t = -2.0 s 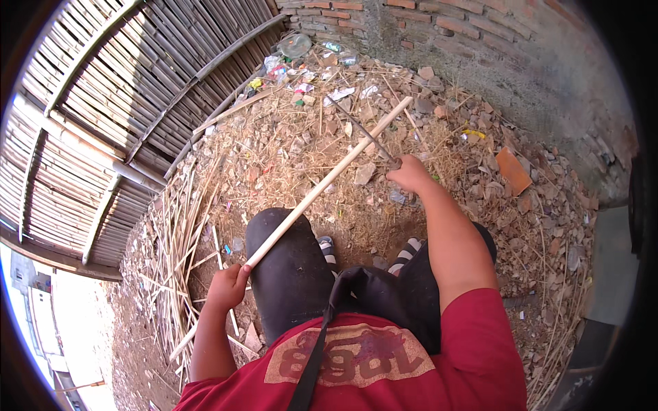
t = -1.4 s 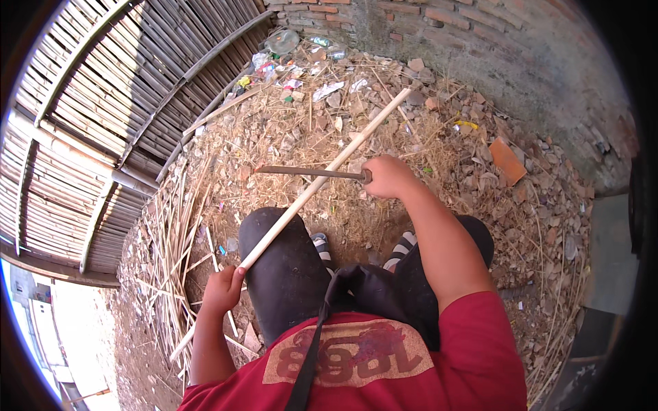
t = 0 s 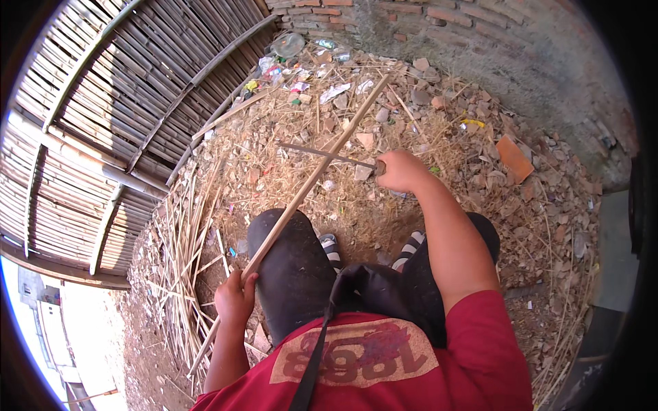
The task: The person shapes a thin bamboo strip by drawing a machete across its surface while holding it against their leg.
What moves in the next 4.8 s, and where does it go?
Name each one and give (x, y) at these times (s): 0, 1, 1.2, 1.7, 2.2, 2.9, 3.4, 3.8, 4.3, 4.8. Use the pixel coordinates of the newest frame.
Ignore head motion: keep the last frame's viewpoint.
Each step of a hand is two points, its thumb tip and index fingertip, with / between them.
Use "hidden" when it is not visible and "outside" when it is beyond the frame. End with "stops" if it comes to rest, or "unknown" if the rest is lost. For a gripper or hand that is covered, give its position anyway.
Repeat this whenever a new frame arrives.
long pale bamboo strip: (287, 216) (300, 216) (300, 216) (287, 232) (286, 232) (303, 233) (303, 244) (300, 237) stops
dark steel machete: (332, 156) (330, 158) (333, 154) (343, 154) (350, 151) (347, 166) (355, 181) (334, 189) (345, 177) (356, 153)
right hand: (384, 179)/(382, 172) (383, 185)/(379, 171) (383, 185)/(383, 173) (386, 189)/(390, 175) (390, 182)/(396, 168) (394, 195)/(396, 182) (398, 216)/(407, 208) (384, 208)/(390, 196) (392, 200)/(396, 188) (403, 189)/(402, 177)

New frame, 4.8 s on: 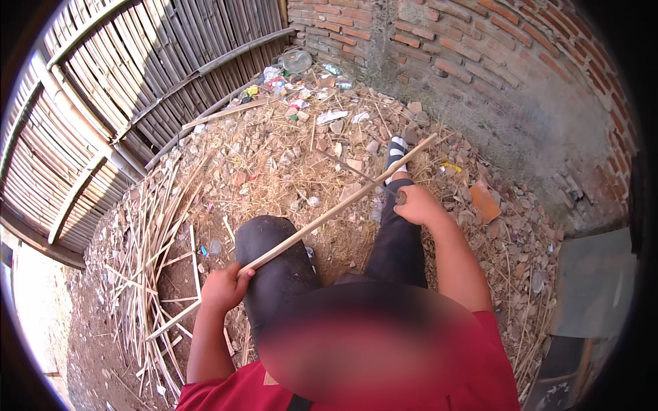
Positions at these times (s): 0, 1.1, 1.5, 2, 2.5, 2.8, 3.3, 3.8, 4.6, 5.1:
long pale bamboo strip: (296, 237) (303, 227) (301, 227) (297, 232) (297, 230) (298, 231) (300, 228) (299, 224) (296, 225) (296, 229)
dark steel machete: (360, 174) (360, 192) (352, 184) (358, 167) (348, 199) (360, 184) (359, 194) (423, 108) (341, 198) (343, 195)
right hand: (396, 211)/(395, 201) (401, 213)/(409, 205) (396, 203)/(403, 198) (393, 203)/(398, 194) (397, 208)/(400, 201) (406, 202)/(409, 195) (409, 203)/(410, 196) (443, 153)/(451, 149) (395, 203)/(394, 192) (393, 203)/(392, 196)

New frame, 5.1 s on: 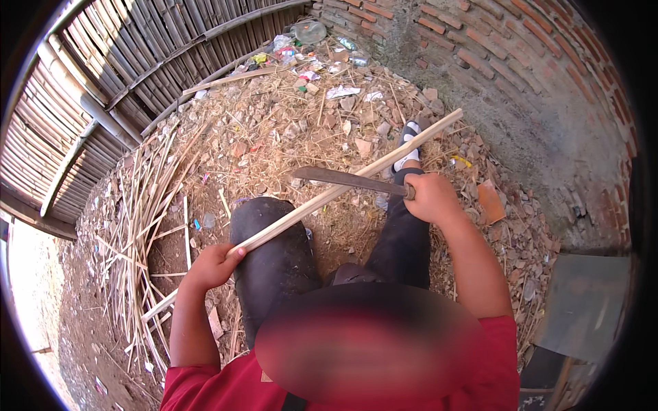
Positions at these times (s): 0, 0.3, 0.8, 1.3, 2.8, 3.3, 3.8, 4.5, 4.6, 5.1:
long pale bamboo strip: (300, 213) (299, 210) (299, 211) (300, 211) (288, 209) (286, 213) (283, 216) (279, 217) (282, 216) (287, 216)
dark steel machete: (355, 181) (354, 171) (353, 175) (386, 142) (321, 198) (342, 152) (331, 152) (330, 154) (317, 182) (353, 148)
right hand: (408, 197)/(408, 188) (408, 194)/(409, 184) (405, 194)/(405, 181) (412, 184)/(414, 173) (371, 216)/(376, 206) (372, 194)/(375, 189) (371, 191)/(374, 184) (371, 196)/(374, 189) (369, 204)/(372, 194) (396, 181)/(398, 171)

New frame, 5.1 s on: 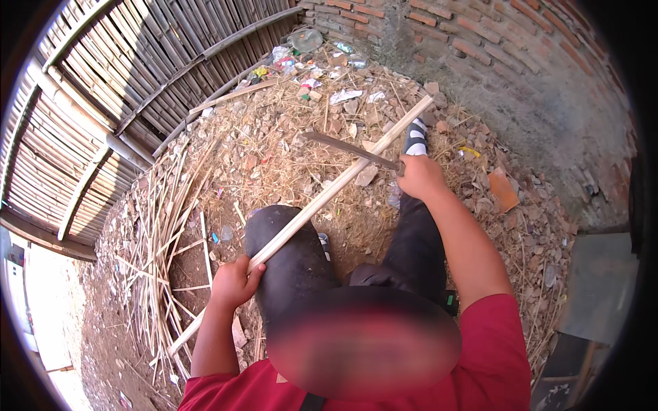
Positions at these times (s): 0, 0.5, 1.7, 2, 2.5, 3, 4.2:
long pale bamboo strip: (298, 222) (296, 228) (287, 234) (292, 227) (294, 229) (294, 230) (286, 234)
dark steel machete: (356, 150) (357, 160) (332, 184) (329, 177) (347, 171) (380, 148) (355, 159)
right hand: (401, 177)/(402, 168) (397, 193)/(399, 181) (384, 199)/(383, 192) (374, 204)/(376, 193) (392, 199)/(393, 186) (402, 188)/(408, 179) (391, 196)/(396, 193)

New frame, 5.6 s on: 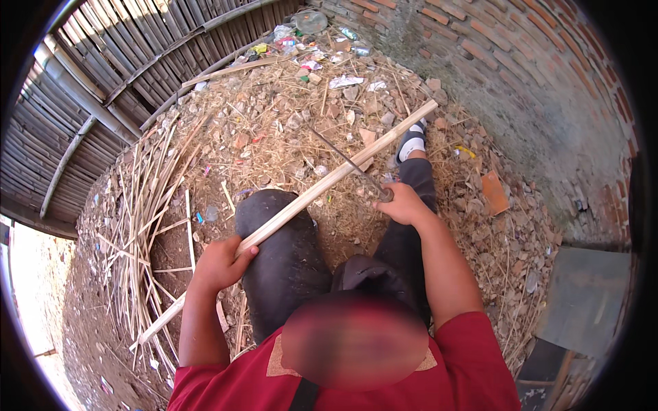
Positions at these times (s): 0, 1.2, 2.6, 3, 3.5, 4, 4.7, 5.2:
dark steel machete: (352, 163) (359, 156) (352, 143) (332, 167) (343, 156) (332, 164) (330, 160) (320, 156)
left hand: (254, 250)/(237, 254) (263, 246)/(247, 251) (245, 259)/(223, 264) (242, 254)/(222, 259) (251, 251)/(231, 257) stops
right hand: (375, 205)/(382, 189) (394, 195)/(402, 185) (389, 177)/(390, 171) (380, 186)/(381, 177) (386, 186)/(390, 177) (374, 190)/(379, 180) (374, 190)/(379, 179) (359, 192)/(364, 182)

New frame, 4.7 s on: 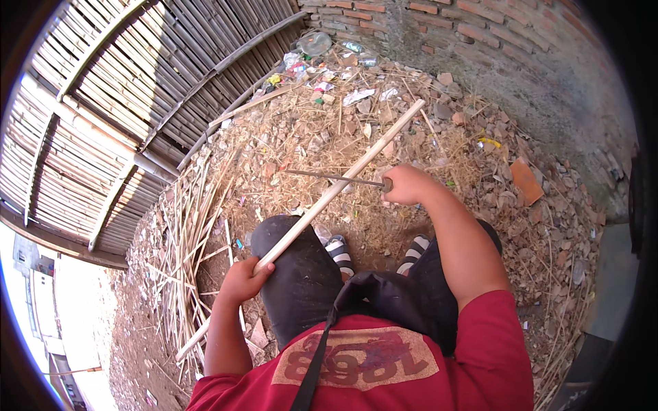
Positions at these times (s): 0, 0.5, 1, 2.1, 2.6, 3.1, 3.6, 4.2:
dark steel machete: (338, 178) (330, 176) (324, 187) (330, 175) (344, 162) (340, 167) (352, 162) (388, 136)
left hand: (273, 267)/(258, 273) (274, 268)/(257, 277) (273, 270)/(257, 276) (270, 272)/(254, 276) (266, 271)/(249, 274) (256, 273)/(249, 270) (258, 271)/(244, 277) (257, 265)/(244, 269)
right hand: (384, 200)/(389, 188) (371, 205)/(377, 193) (376, 203)/(377, 192) (384, 191)/(386, 187) (390, 186)/(391, 179) (391, 188)/(391, 182) (394, 190)/(397, 184) (413, 176)/(415, 173)

